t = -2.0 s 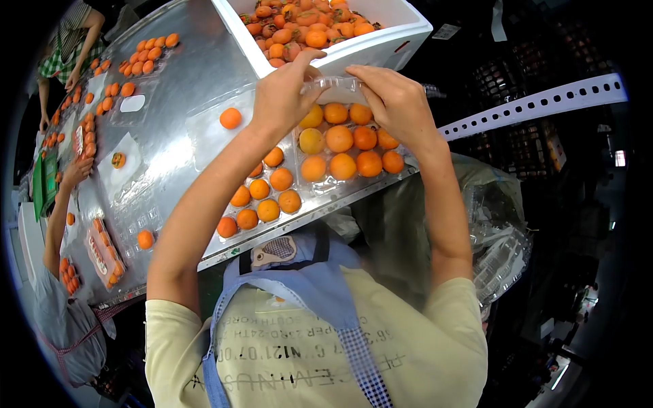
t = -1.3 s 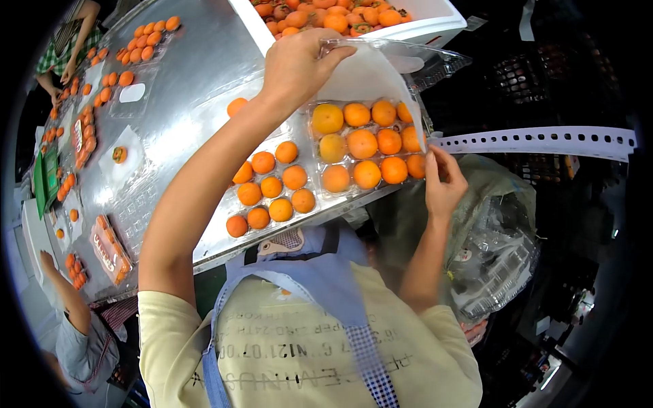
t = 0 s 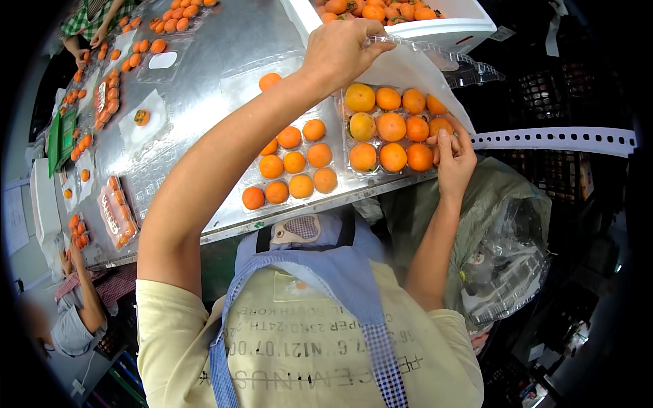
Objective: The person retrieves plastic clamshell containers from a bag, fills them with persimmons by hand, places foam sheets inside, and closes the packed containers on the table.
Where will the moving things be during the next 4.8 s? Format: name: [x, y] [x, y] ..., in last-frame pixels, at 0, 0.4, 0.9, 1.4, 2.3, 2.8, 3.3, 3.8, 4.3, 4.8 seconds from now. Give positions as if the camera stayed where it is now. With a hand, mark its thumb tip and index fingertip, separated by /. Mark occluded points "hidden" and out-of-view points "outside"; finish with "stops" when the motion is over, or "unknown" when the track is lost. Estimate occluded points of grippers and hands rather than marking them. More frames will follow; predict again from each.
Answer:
white foam sheet: [410, 71] [407, 68] [413, 65] [412, 64] [406, 69] [402, 66] [401, 65] [400, 63] [395, 62] [395, 61]
small yellow-orange persimmon: [294, 162] [294, 162] [296, 162] [286, 172] [386, 190] [439, 202] [351, 214] [333, 199] [317, 187] [302, 175]
orange persimmon: [419, 157] [419, 157] [419, 157] [419, 157] [422, 157] [436, 174] [340, 189] [294, 168] [292, 160] [294, 161]
left hand: [390, 48]/[380, 38] [391, 43]/[382, 32] [391, 39]/[379, 25] [389, 36]/[378, 20] [390, 33]/[379, 23] [389, 34]/[378, 21] [390, 35]/[379, 25] stops
right hand: [441, 130]/[445, 116] [400, 147]/[401, 133] [296, 163]/[297, 155] [289, 185]/[290, 154] [420, 171]/[432, 147] [453, 179]/[426, 168] [360, 181]/[329, 183] [291, 184]/[301, 160] [296, 164]/[297, 155] [289, 177]/[292, 167]

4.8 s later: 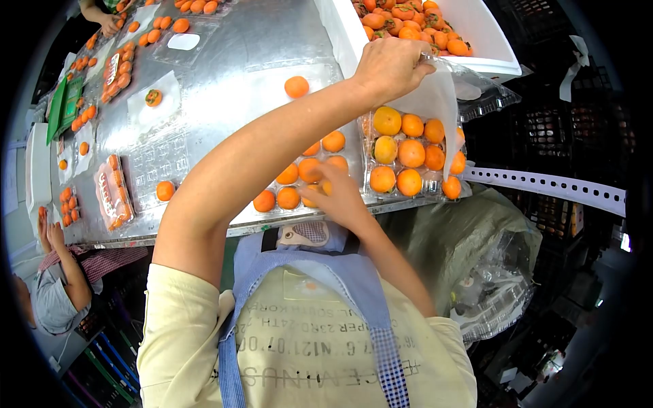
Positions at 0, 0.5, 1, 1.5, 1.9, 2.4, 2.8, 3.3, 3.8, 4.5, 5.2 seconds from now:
clear plastic clamshell with label: [416, 146] [426, 150] [428, 152] [424, 151] [426, 153] [427, 153] [427, 153] [426, 153] [424, 151] [431, 154] [435, 152]
white foam sheet: [433, 95] [440, 98] [437, 101] [431, 98] [432, 99] [434, 100] [431, 100] [434, 100] [433, 99] [458, 107] [474, 100]
small yellow-orange persimmon: [323, 188] [360, 192] [432, 185] [428, 187] [427, 183] [427, 185] stops
yellow-orange persimmon: [312, 195] [312, 195] [312, 195] [312, 195] [312, 195] [312, 195] [312, 195] [312, 195] [310, 196] [456, 139] [488, 144]
left hand: [431, 69]/[422, 60] [432, 70]/[423, 54] [429, 69]/[423, 53] [432, 70]/[422, 57] [431, 69]/[421, 56] [431, 69]/[423, 54] [430, 70]/[422, 54] [431, 69]/[424, 54] [430, 71]/[423, 56] [426, 74]/[425, 52] [463, 69]/[450, 62]
right hand: [310, 188]/[313, 177] [362, 206]/[361, 175] [431, 193]/[450, 176] [428, 194]/[445, 186] [428, 194]/[444, 195] [430, 199]/[444, 187] [428, 195]/[444, 188] [421, 198]/[437, 188] [313, 203]/[312, 184] [448, 133]/[458, 107] [481, 142]/[476, 127]

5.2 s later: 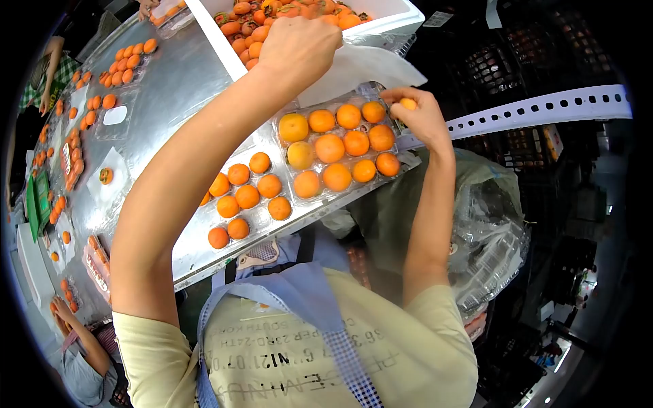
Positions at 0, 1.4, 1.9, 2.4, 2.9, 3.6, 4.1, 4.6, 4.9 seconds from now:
clear plastic clamshell with label: [337, 140] [333, 144] [323, 145] [324, 145] [322, 145] [332, 142] [329, 143] [322, 144] [324, 146]
white foam sheet: [359, 69] [355, 74] [346, 78] [349, 79] [346, 79] [352, 75] [352, 75] [344, 80] [325, 91]
yellow-orange persimmon: [407, 105] [382, 173] [341, 192] [302, 210] [269, 225] [374, 110] stops
yellow-orange persimmon: [373, 112] [358, 157] [258, 220] stops
left hand: [333, 44]/[319, 44] [329, 48]/[318, 46] [312, 52]/[308, 57] [322, 53]/[314, 49] [309, 52]/[305, 57] [325, 51]/[312, 47] [323, 52]/[312, 49] [308, 52]/[305, 56] [307, 54]/[305, 57]
right hand: [394, 108]/[386, 93] [351, 176]/[361, 140] [258, 232]/[262, 213] [249, 228]/[259, 212] [268, 232]/[257, 214] [376, 121]/[375, 96] [379, 121]/[375, 102] [320, 167]/[319, 148] [260, 232]/[254, 219]

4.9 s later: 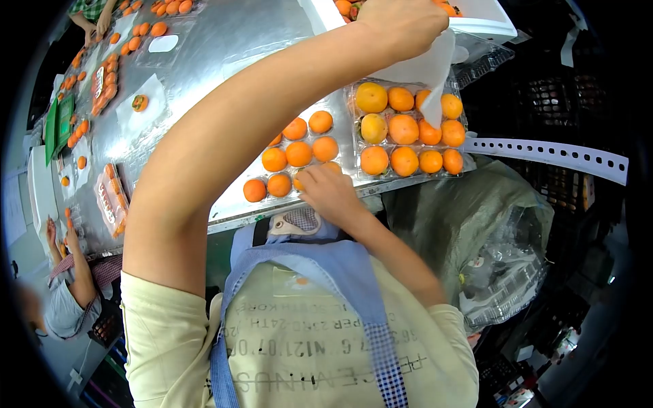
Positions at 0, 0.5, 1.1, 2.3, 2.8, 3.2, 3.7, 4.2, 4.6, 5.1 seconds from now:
clear plastic clamshell with label: [410, 123] [422, 127] [422, 130] [415, 126] [414, 126] [416, 125] [417, 128] [415, 128] [411, 127] [407, 127]
yellow-orange persimmon: [303, 181] [303, 183] [312, 198] [432, 158] [437, 149] [440, 143] [436, 144] [447, 158] [334, 202] hidden
large orange persimmon: [403, 130] [403, 130] [403, 130] [403, 130] [402, 132] [419, 129] [406, 132] [422, 134] [310, 193] [300, 179]
left hand: [420, 26]/[415, 28] [434, 31]/[425, 21] [431, 25]/[419, 18] [425, 26]/[419, 19] [420, 22]/[417, 21] [420, 22]/[418, 21] [422, 25]/[414, 20] [419, 25]/[410, 20] [409, 23]/[404, 26] [413, 25]/[405, 20]
right hand: [306, 195]/[304, 179] [303, 191]/[303, 175] [309, 208]/[297, 186] [415, 156]/[411, 133] [410, 140]/[409, 119] [416, 140]/[430, 116] [410, 143]/[420, 121] [420, 145]/[441, 127] [311, 206]/[322, 182] [301, 186]/[308, 170]

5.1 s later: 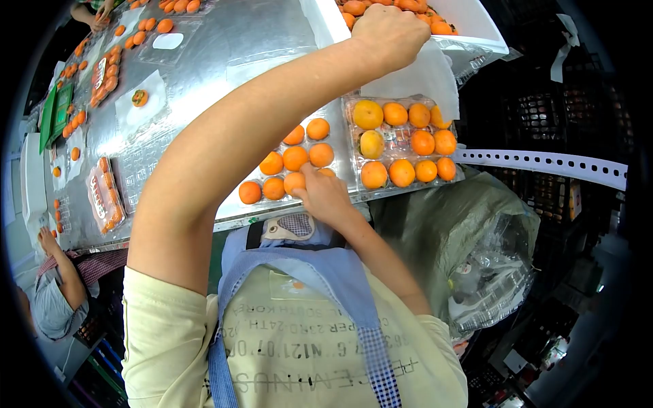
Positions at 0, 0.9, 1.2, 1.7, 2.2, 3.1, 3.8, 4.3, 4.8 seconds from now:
clear plastic clamshell with label: [403, 136] [402, 134] [408, 137] [410, 139] [411, 138] [412, 141] [427, 143] stops
white foam sheet: [420, 79] [420, 77] [420, 79] [409, 79] [410, 79] [417, 78] [451, 97] [439, 78] [439, 80]
yellow-orange persimmon: hidden hidden [312, 199] [417, 156] [406, 146] [400, 145] [408, 149] stops
left hand: [414, 41]/[407, 36] [411, 41]/[407, 37] [414, 41]/[408, 37] [413, 40]/[406, 36] [414, 40]/[407, 36] [417, 43]/[406, 35] [436, 69]/[429, 59] [424, 46]/[416, 35] [426, 48]/[420, 35]
right hand: [298, 189]/[304, 175] [302, 192]/[299, 176] [294, 207]/[300, 181] [404, 161]/[423, 135] [398, 155]/[409, 126] [404, 153]/[402, 131] [475, 131]/[489, 111] [497, 142]/[495, 134] [484, 155]/[477, 147]

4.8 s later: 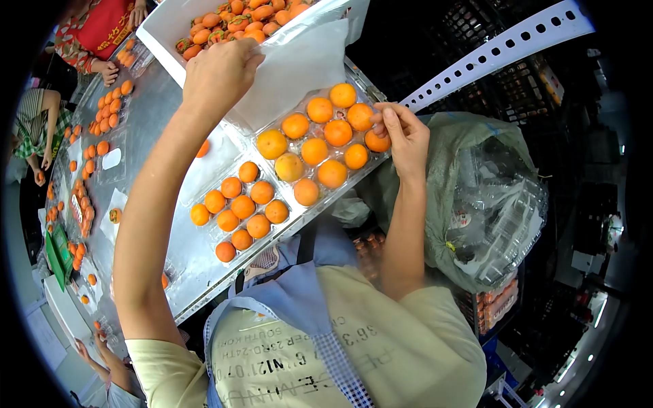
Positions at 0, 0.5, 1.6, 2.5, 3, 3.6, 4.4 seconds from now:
clear plastic clamshell with label: [321, 141] [324, 143] [310, 145] [305, 147] stops
white foam sheet: [294, 73] hidden [307, 140] [305, 144] stops
left hand: [258, 58]/[250, 50] [293, 118]/[302, 90] [278, 206]/[288, 207] [267, 196]/[274, 201] [267, 201]/[275, 207] [268, 203]/[276, 207] [259, 203]/[274, 205]
right hand: [387, 110]/[377, 106] [394, 169]/[382, 183] [358, 179]/[355, 179] [373, 162]/[365, 160] [354, 174]/[351, 174] [352, 173]/[348, 178] [352, 173]/[347, 180]

